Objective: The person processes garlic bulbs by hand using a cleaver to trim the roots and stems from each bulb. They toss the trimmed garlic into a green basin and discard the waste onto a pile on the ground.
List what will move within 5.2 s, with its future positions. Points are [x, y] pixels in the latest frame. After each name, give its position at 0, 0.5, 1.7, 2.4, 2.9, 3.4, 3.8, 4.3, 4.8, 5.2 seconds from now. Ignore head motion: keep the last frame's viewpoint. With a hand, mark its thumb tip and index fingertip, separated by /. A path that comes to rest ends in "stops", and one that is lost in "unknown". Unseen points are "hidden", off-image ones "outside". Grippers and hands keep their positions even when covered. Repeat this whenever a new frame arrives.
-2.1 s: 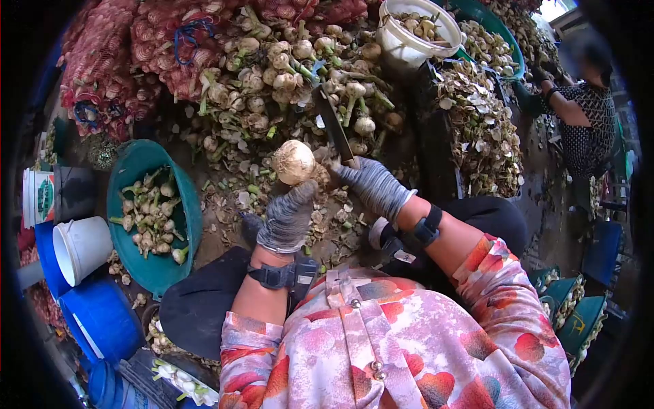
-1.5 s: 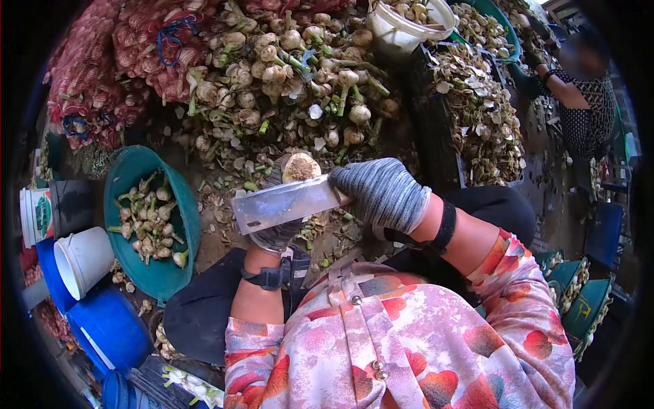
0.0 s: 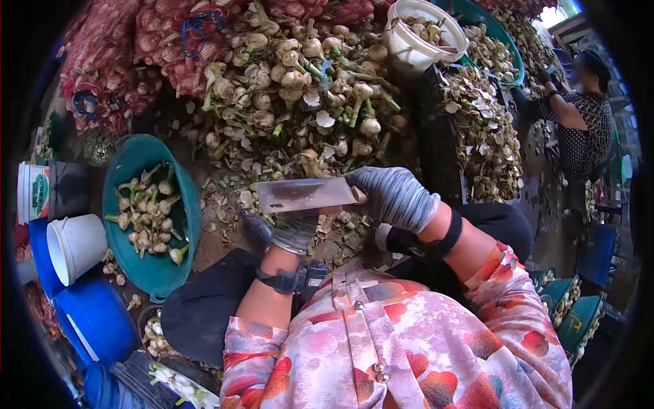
steel cleaver with wooden handle: [309, 194] [328, 183] [428, 118] [391, 129] [385, 120] [396, 84] [367, 121] [354, 143] [391, 98] [566, 40]
garlic bulb with green stem: [362, 92] [362, 92] [370, 85] [366, 94] [377, 128] [374, 105] [362, 115] [373, 107] [378, 121] [339, 148]
left hand: [321, 195]/[314, 176] [321, 201]/[328, 182] [373, 139]/[359, 127] [379, 123]/[379, 122] [374, 144]/[369, 127] [370, 130]/[355, 116] [345, 144]/[349, 133] [364, 131]/[361, 116] [393, 142]/[368, 119] [371, 160]/[341, 125]
right hand: [351, 204]/[350, 187] [383, 194]/[383, 191] [431, 147]/[430, 143] [421, 148]/[417, 135] [409, 145]/[412, 140] [389, 120]/[387, 123] [404, 134]/[400, 122] [397, 143]/[393, 138] [412, 125]/[406, 117] [550, 138]/[541, 141]

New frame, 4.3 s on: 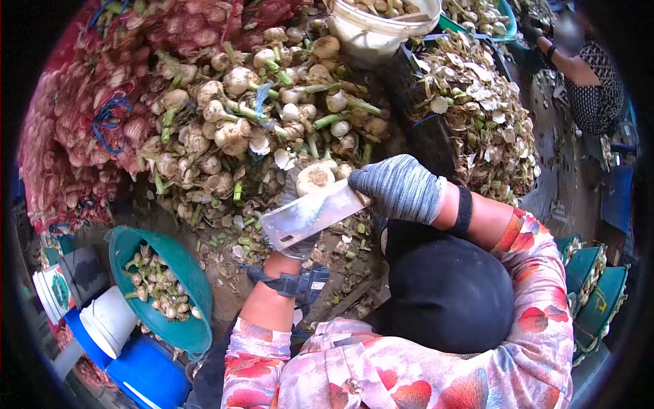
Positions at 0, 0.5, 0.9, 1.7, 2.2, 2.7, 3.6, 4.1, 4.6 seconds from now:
steel cleaver with wooden handle: [313, 213] [341, 146] hidden [338, 246] [389, 145] [378, 70] [320, 230] [287, 202] [275, 293]
garlic bulb with green stem: [315, 180] [290, 288] [253, 328] [190, 392] hidden hidden hidden hidden hidden
garlic bulb with stem: hidden hidden hidden hidden hidden hidden [288, 291] [265, 276] [280, 241]
left hand: [320, 193]/[314, 168] [335, 276]/[300, 233] [299, 335]/[252, 297] [182, 360]/[188, 337] [298, 192]/[294, 185] [337, 171]/[324, 168] [284, 279]/[280, 267] [274, 292]/[252, 259] [294, 267]/[288, 249]
right hand: [369, 194]/[363, 188] [381, 176]/[371, 165] outside [338, 284]/[345, 274] [362, 222]/[371, 236] [364, 139]/[365, 155] [362, 254]/[368, 243] [297, 275]/[314, 264] [337, 293]/[328, 279]

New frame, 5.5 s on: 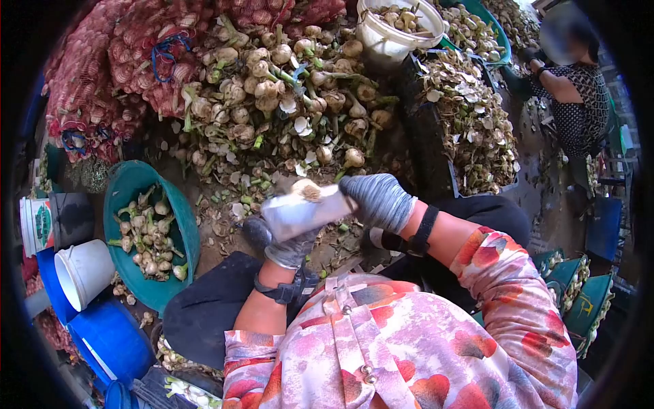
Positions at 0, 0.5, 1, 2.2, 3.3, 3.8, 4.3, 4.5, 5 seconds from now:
steel cleaver with wooden handle: [308, 211] [378, 65] [390, 65] [325, 109] [341, 148] [404, 59] [376, 90] [326, 139] [290, 210]
garlic bulb with stem: [324, 154] [324, 154] hidden [285, 169] [300, 203] hidden hidden hidden hidden
large garlic bulb with stem: [354, 157] [354, 157] [354, 157] [354, 157] [354, 157] [354, 157] [348, 152] [335, 153] [301, 179]
left hand: [320, 212]/[307, 186] [215, 172]/[215, 166] [334, 162]/[320, 155] [289, 176]/[289, 160] [323, 216]/[301, 187] [268, 150]/[272, 155] [359, 165]/[348, 144] [329, 173]/[321, 156] [309, 209]/[302, 192]
right hand: [355, 200]/[348, 191] [376, 127]/[377, 120] [382, 116]/[387, 114] [318, 170]/[325, 166] [383, 172]/[384, 167] [387, 106]/[392, 103] [380, 121]/[382, 115] [366, 163]/[366, 152] [352, 211]/[345, 200]

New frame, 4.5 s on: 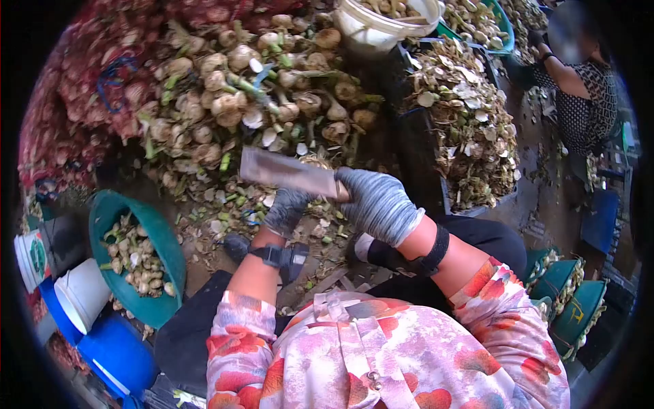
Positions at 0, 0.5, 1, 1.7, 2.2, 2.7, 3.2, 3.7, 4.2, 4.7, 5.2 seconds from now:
steel cleaver with wooden handle: [291, 173] [257, 265] [287, 187] [282, 171] [256, 251] [265, 188] [308, 167] [263, 248] [273, 250] [241, 238] [261, 189]
large garlic bulb with stem: [313, 164] [269, 216] [267, 256] [275, 239] [275, 206] [271, 235] [270, 220] [263, 211] [268, 220] [116, 281] hidden
left hand: [307, 185]/[297, 166] [281, 246]/[273, 227] [296, 270]/[269, 239] [300, 251]/[265, 209] [280, 232]/[275, 213] [292, 233]/[277, 210] [275, 242]/[271, 205] [287, 240]/[272, 213] [290, 243]/[280, 219] [133, 240]/[131, 233] [379, 131]/[375, 110]
right hand: [340, 201]/[340, 185] [323, 263]/[315, 252] [348, 213]/[347, 204] [286, 239]/[301, 240] [309, 263]/[303, 238] [278, 242]/[297, 221] [305, 215]/[301, 234] [328, 252]/[322, 238] [330, 241]/[325, 231] [327, 263]/[325, 240] [356, 236]/[344, 202]

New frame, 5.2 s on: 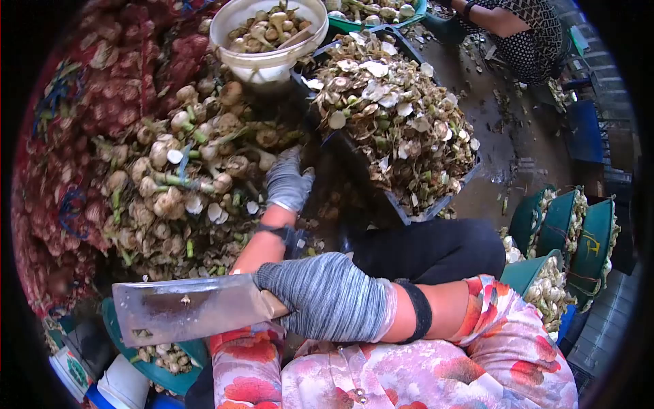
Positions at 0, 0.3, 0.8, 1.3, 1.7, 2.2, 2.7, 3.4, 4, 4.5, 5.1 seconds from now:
steel cleaver with wooden handle: [192, 307] [189, 266] [247, 173] [266, 145] [340, 86] [372, 71] [366, 79] [365, 85] [338, 101] [215, 304] [232, 347]
large garlic bulb with green stem: hidden hidden [275, 225] [289, 210] [289, 210] [289, 210] [289, 210] [289, 210] [289, 206] [212, 251] [234, 291]
small garlic bulb with thin stem: hidden hidden [243, 230] [243, 230] [247, 195] [253, 152] [209, 156] hidden hidden hidden hidden
left hand: [308, 169]/[297, 148] [294, 171]/[294, 161] [256, 251]/[245, 238] [259, 226]/[249, 212] [281, 178]/[282, 159] [268, 166]/[273, 162] [227, 162]/[258, 159] [294, 159]/[273, 143] [299, 218]/[281, 196] [239, 280]/[225, 266] [252, 323]/[238, 308]
right hand: [283, 314]/[265, 287] [281, 289]/[265, 252] [270, 242]/[275, 230] [259, 230]/[266, 230] [307, 162]/[300, 170] [327, 140]/[320, 152] [324, 154]/[321, 164] [324, 152]/[322, 167] [306, 171]/[308, 182] [283, 296]/[264, 279] [289, 333]/[273, 320]

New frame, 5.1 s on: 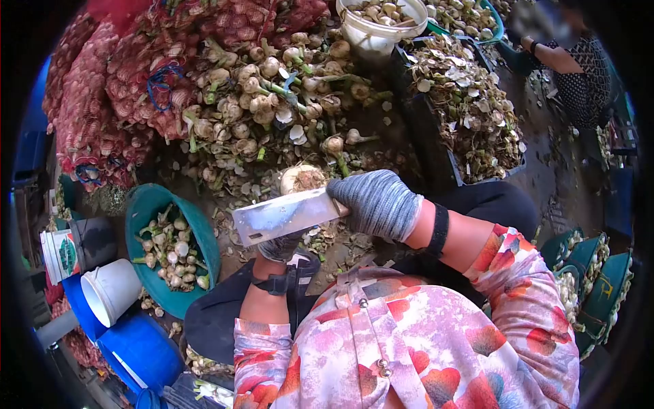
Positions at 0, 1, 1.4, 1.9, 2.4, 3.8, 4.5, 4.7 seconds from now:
steel cleaver with wooden handle: [287, 215] [299, 193] [294, 216] [302, 209] [319, 118] [337, 123] [290, 194] [285, 214]
large garlic bulb with green stem: [302, 181] [303, 176] [307, 182] [308, 180] [312, 183] [286, 173] [283, 169] [293, 176]
left hand: [305, 217]/[298, 198] [298, 186]/[305, 176] [310, 212]/[302, 188] [324, 205]/[311, 179] [341, 201]/[291, 154] [315, 194]/[310, 166] [305, 200]/[295, 181] [303, 207]/[296, 189]
right hand: [350, 216]/[341, 197] [356, 191]/[350, 178] [350, 206]/[343, 197] [353, 197]/[347, 185] [320, 170]/[326, 179] [335, 152]/[327, 172] [351, 191]/[343, 178] [349, 202]/[341, 194]

